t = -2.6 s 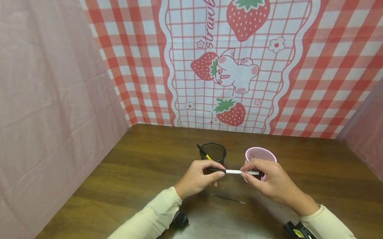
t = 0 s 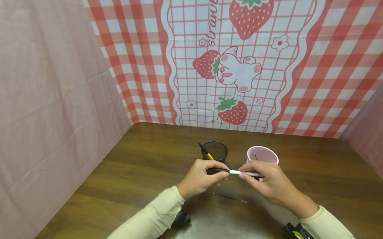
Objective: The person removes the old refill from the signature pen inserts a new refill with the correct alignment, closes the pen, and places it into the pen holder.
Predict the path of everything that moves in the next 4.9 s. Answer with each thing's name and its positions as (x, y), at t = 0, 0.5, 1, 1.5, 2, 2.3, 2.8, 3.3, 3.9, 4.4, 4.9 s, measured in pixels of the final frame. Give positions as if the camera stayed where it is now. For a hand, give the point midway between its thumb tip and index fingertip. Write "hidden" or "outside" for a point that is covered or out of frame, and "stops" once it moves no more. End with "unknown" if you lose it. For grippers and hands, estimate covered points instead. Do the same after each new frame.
left hand: (232, 172) (232, 173) (229, 169) (230, 170) (229, 168) (227, 167) (228, 168) (228, 169) (229, 170) (227, 169) (226, 167)

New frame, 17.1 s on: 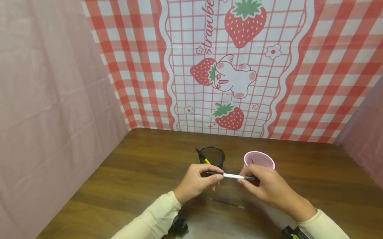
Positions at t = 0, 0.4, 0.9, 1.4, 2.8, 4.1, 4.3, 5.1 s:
black and white pen: (232, 176) (232, 174) (232, 173) (232, 173) (231, 174) (227, 173) (226, 171) (221, 167)
left hand: (226, 174) (226, 175) (223, 172) (223, 173) (226, 171) (223, 168) (222, 165) (218, 161)

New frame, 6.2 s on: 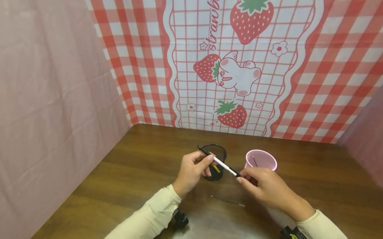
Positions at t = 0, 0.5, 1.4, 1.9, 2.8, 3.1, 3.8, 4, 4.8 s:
black and white pen: (220, 163) (216, 158) (204, 149) (203, 148) (207, 153) (209, 154) (209, 157) (209, 158) (209, 161)
left hand: (217, 158) (214, 153) (204, 145) (202, 144) (208, 150) (210, 152) (211, 154) stops

